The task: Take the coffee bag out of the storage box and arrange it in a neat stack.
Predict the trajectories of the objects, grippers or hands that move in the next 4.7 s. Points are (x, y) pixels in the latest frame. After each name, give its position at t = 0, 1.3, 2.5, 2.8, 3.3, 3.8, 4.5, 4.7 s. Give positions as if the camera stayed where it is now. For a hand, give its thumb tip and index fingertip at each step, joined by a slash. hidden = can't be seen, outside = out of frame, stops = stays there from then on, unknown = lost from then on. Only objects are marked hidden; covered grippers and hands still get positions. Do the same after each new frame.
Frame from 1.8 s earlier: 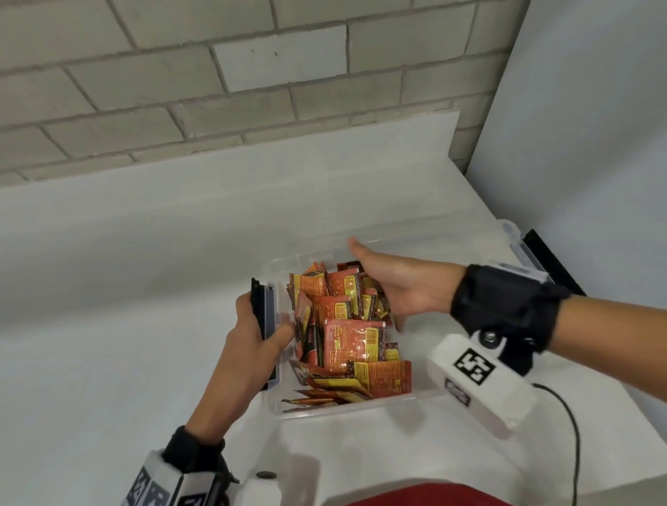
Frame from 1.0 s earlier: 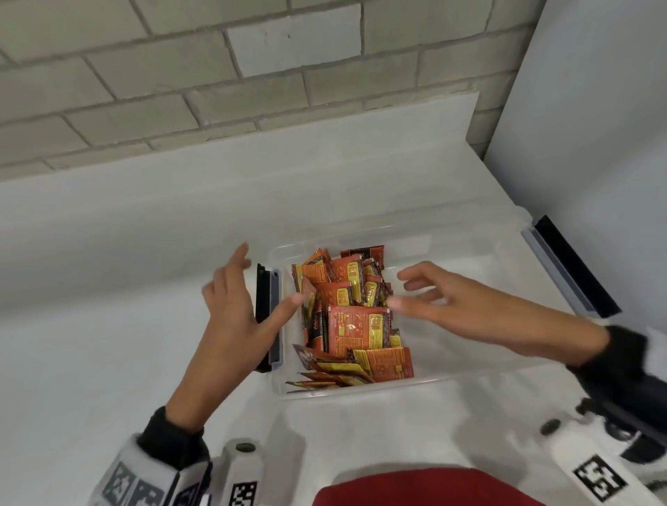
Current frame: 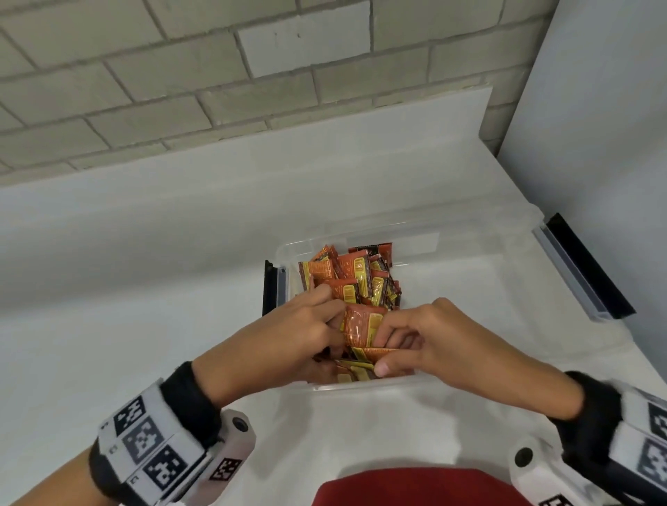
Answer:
small stack of red coffee sachets: (361, 336) (410, 166) (404, 191) (415, 184) (412, 193) (432, 185) (427, 195) (437, 198)
left hand: (336, 380)/(331, 368) (423, 152)/(423, 133) (409, 194)/(408, 175) (397, 190)/(403, 175) (397, 175)/(408, 178) (381, 164)/(412, 185) (417, 175)/(409, 195) (410, 174)/(420, 184)
right hand: (370, 373)/(373, 355) (416, 168)/(403, 154) (429, 178)/(432, 164) (439, 174)/(443, 164) (427, 187)/(422, 167) (438, 177)/(438, 158) (421, 188)/(410, 176) (422, 189)/(413, 176)

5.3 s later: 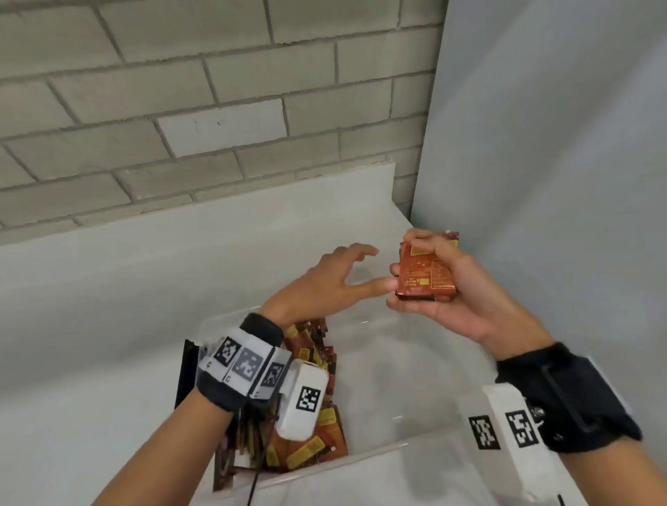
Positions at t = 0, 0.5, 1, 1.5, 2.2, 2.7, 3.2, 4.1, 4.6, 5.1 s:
small stack of red coffee sachets: (426, 269) (489, 325) (478, 349) (467, 343) (470, 342) (479, 336) (493, 333) (500, 326) (526, 317) (525, 317)
red black-coffee sachet: hidden hidden hidden hidden hidden (479, 347) (469, 350) (464, 328) (461, 334) (448, 351)
left hand: (394, 282)/(385, 251) (428, 344)/(406, 299) (498, 389)/(516, 321) (486, 379)/(511, 323) (480, 393)/(495, 277) (448, 322)/(458, 311) (449, 333)/(454, 307) (432, 305)/(449, 285) (415, 318)/(436, 308) (421, 328)/(440, 339)
right hand: (408, 241)/(403, 241) (474, 308)/(454, 292) (463, 333)/(440, 317) (453, 338)/(442, 328) (457, 339)/(433, 320) (465, 337)/(444, 315) (462, 324)/(431, 311) (467, 330)/(449, 300) (510, 293)/(495, 286) (508, 292)/(490, 286)

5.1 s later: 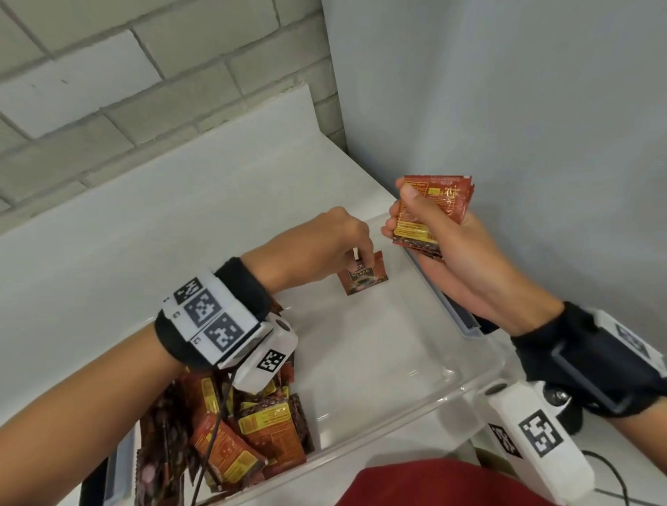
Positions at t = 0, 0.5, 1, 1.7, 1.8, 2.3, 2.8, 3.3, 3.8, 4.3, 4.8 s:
small stack of red coffee sachets: (432, 213) (432, 213) (432, 213) (409, 219) (404, 226) (397, 250) (417, 235) (413, 233) (416, 232) (430, 219) (431, 218)
red black-coffee sachet: hidden hidden hidden hidden (396, 221) (357, 205) (366, 246) (357, 242) (341, 231) (365, 271) (371, 269)
left hand: (348, 257)/(371, 263) (355, 257)/(372, 262) (366, 257)/(379, 249) (370, 194)/(374, 188) (377, 213)/(382, 190) (354, 216)/(350, 180) (348, 223)/(362, 227) (344, 231)/(353, 213) (324, 216)/(338, 201) (358, 261)/(380, 263) (362, 262)/(378, 269)
right hand: (407, 189)/(393, 189) (405, 188)/(392, 191) (410, 189)/(392, 195) (413, 190)/(381, 190) (405, 217)/(370, 194) (404, 189)/(352, 212) (381, 235)/(362, 206) (380, 241)/(372, 193) (378, 233)/(373, 188) (401, 200)/(403, 169) (407, 196)/(405, 170)

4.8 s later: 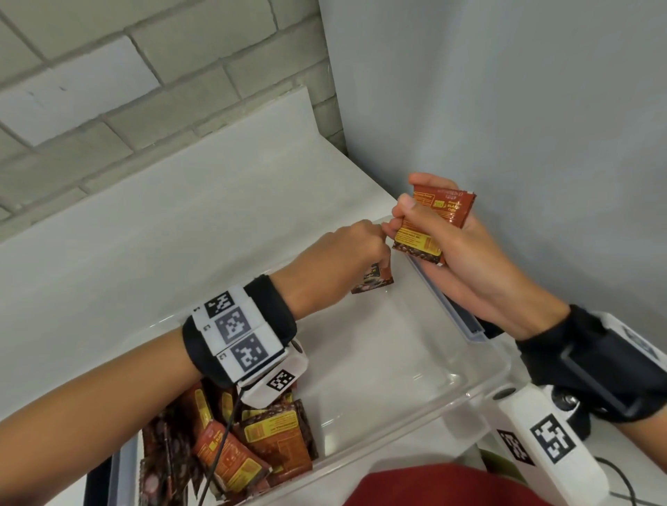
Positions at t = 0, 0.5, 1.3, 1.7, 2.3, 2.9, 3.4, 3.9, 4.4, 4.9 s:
small stack of red coffee sachets: (434, 222) (435, 222) (430, 237) (412, 248) (430, 231) (438, 224) (439, 225) (438, 225) (440, 224) (425, 224)
red black-coffee sachet: hidden hidden (384, 234) (368, 219) (380, 247) (357, 254) (371, 274) (373, 272) (377, 271) (368, 275)
left hand: (363, 266)/(380, 272) (365, 267)/(376, 262) (375, 220)/(380, 195) (357, 223)/(348, 207) (344, 204)/(368, 202) (347, 243)/(362, 231) (366, 267)/(389, 273) (365, 265)/(386, 266) (347, 272)/(360, 267) (364, 236)/(376, 241)
right hand: (409, 200)/(406, 174) (417, 190)/(407, 174) (392, 237)/(373, 197) (422, 186)/(363, 210) (388, 231)/(376, 197) (406, 205)/(401, 180) (410, 199)/(402, 180) (412, 198)/(402, 181) (421, 189)/(410, 177) (426, 193)/(401, 191)

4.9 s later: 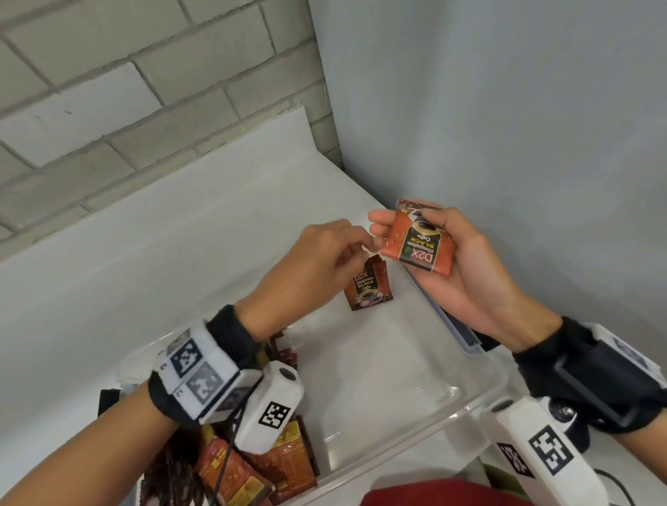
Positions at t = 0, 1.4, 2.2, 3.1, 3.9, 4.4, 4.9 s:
small stack of red coffee sachets: (420, 239) (353, 258) (366, 282) (365, 282) (363, 282) (357, 287) (357, 287)
loose bunch of orange-red coffee sachets: hidden hidden hidden hidden hidden (223, 430) (227, 444)
left hand: (361, 251)/(373, 255) (339, 240)/(346, 224) (351, 276)/(358, 275) (342, 279)/(383, 244) (346, 336)/(369, 317) (228, 378)/(249, 341) (226, 447)/(238, 388)
right hand: (420, 209)/(396, 208) (365, 250)/(358, 250) (380, 315)/(354, 296) (382, 327)/(357, 299) (383, 323)/(359, 299) (312, 370)/(303, 350) (239, 490)/(252, 432)

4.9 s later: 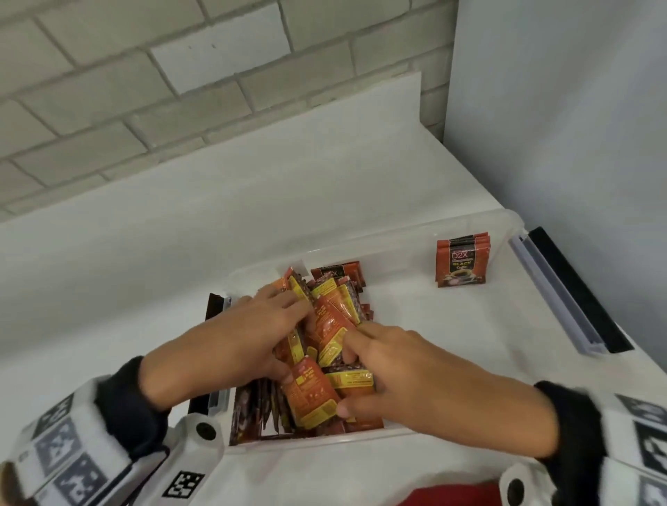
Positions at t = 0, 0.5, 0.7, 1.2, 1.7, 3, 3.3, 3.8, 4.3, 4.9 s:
loose bunch of orange-red coffee sachets: (318, 365) (321, 349) (328, 326) (381, 296) (436, 263) (523, 249) (504, 244) (491, 245) (461, 246) (424, 222)
left hand: (307, 371)/(325, 324) (308, 323)/(312, 310) (321, 275)/(328, 266) (396, 239)/(412, 229) (406, 192)/(402, 211) (415, 364)/(427, 356) (487, 244)/(471, 198) (491, 287)/(507, 241) (456, 234)/(467, 229) (430, 230)/(445, 199)
right hand: (326, 406)/(339, 363) (344, 352)/(357, 357) (365, 304)/(369, 306) (400, 283)/(395, 252) (446, 259)/(439, 232) (525, 243)/(521, 204) (507, 241)/(503, 193) (489, 227)/(487, 204) (483, 234)/(512, 176) (530, 219)/(561, 209)

